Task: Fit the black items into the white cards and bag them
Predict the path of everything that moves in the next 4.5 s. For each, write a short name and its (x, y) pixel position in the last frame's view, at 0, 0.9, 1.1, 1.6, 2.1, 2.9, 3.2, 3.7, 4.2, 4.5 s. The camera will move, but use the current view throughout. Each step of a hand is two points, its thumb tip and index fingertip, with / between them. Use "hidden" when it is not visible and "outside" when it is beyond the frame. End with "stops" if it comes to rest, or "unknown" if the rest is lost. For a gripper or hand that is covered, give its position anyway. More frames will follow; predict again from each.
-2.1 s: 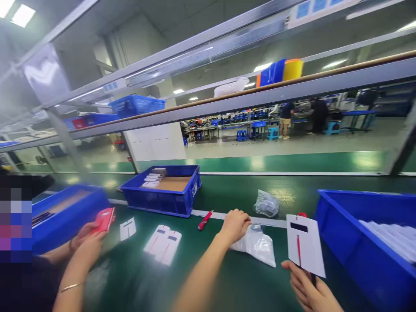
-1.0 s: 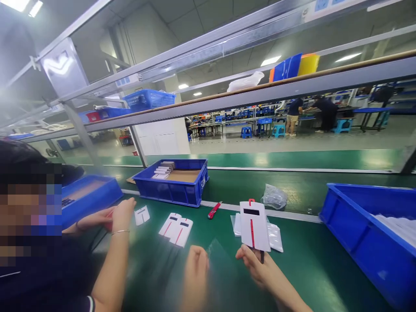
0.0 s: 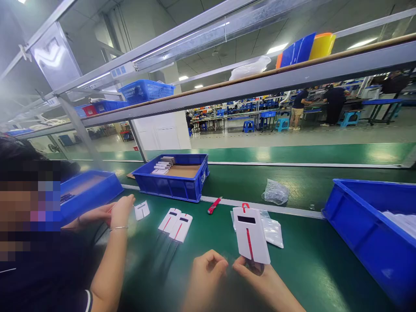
white card with red and black item: (251, 236) (254, 236) (255, 237) (252, 235) (253, 235) (252, 234) (259, 235) (250, 236) (248, 237) (241, 240)
clear plastic bag: (229, 279) (226, 276) (227, 277) (231, 278) (230, 279) (229, 279) (229, 267) (231, 264) (228, 251) (238, 256)
left hand: (227, 261)/(226, 272) (217, 252)/(219, 267) (218, 252)/(221, 266) (229, 261)/(230, 275) (159, 223)/(159, 227) (223, 255)/(225, 267) (224, 258)/(223, 262) (235, 261)/(233, 272) (213, 239)/(213, 239) (150, 198)/(153, 195)

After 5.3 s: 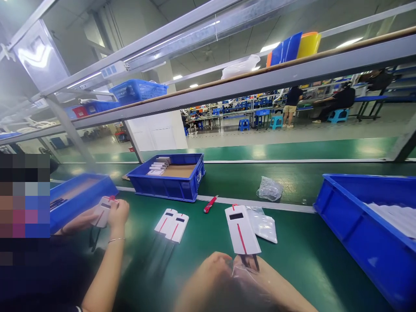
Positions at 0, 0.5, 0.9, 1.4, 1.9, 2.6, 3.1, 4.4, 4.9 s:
white card with red and black item: (242, 231) (253, 223) (250, 228) (249, 229) (238, 236) (234, 244) (249, 233) (230, 250) (231, 254)
clear plastic bag: (244, 277) (238, 267) (238, 274) (235, 270) (233, 267) (232, 269) (212, 261) (190, 262) (198, 260)
left hand: (174, 218)/(176, 213) (214, 249)/(211, 239) (239, 260)/(237, 256) (234, 265)/(230, 274) (234, 268)/(224, 275) (232, 273)/(222, 276) (208, 249)/(204, 260) (190, 249)/(186, 258) (196, 254)/(192, 261)
right hand: (233, 264)/(238, 272) (238, 252)/(244, 262) (234, 262)/(237, 260) (237, 264)/(239, 264) (239, 284)/(244, 282) (237, 275)/(247, 280) (244, 251)/(245, 260) (242, 260)/(258, 275) (244, 261)/(266, 276)

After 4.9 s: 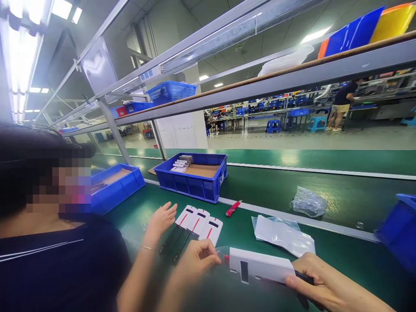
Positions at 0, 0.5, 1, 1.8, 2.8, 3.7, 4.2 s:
white card with red and black item: (261, 267) (263, 272) (265, 275) (265, 276) hidden (266, 284) hidden
clear plastic bag: (223, 264) (228, 265) (229, 266) (233, 268) (239, 273) (249, 282) (253, 282)
left hand: (221, 257)/(216, 264) (224, 260)/(217, 268) (222, 262)/(216, 267) (223, 261)/(216, 267) (226, 261)/(220, 268) (229, 263)/(224, 268) (229, 272)/(232, 262)
right hand: (278, 278)/(306, 303) (282, 271)/(307, 300) stops

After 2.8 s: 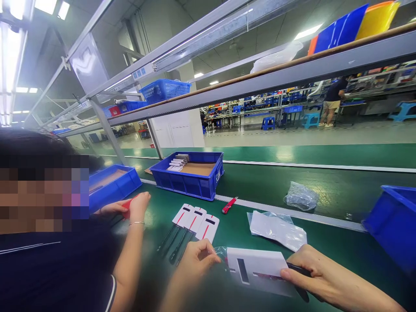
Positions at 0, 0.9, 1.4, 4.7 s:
white card with red and black item: hidden (260, 277) hidden outside
clear plastic bag: (234, 268) (244, 275) (247, 276) outside
left hand: (222, 257)/(216, 264) (224, 259)/(220, 264) (225, 267)/(227, 257) outside

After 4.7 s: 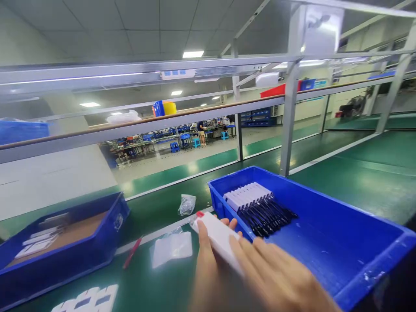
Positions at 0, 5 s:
white card with red and black item: (221, 243) (190, 237)
clear plastic bag: (220, 243) (192, 242)
left hand: (209, 227)/(222, 218) (176, 222)/(194, 214)
right hand: (253, 261)/(231, 246) (220, 197)/(227, 201)

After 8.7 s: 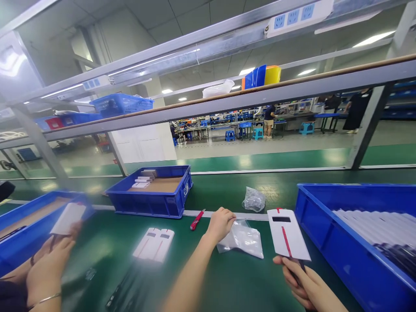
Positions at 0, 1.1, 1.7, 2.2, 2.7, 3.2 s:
white card with red and black item: (288, 234) (247, 231) (226, 246) (218, 250) (223, 259) (235, 247)
clear plastic bag: (239, 237) (205, 260) (208, 295) (211, 294) (216, 283) (218, 288)
left hand: (235, 219)/(238, 221) (187, 241)/(192, 244) (205, 278)/(203, 291) (205, 281)/(205, 297) (214, 291)/(210, 299) (210, 289)/(211, 288)
right hand: (280, 250)/(277, 264) (253, 253)/(250, 264) (219, 280)/(226, 295) (215, 289)/(220, 301) (213, 293)/(218, 301) (226, 280)/(230, 290)

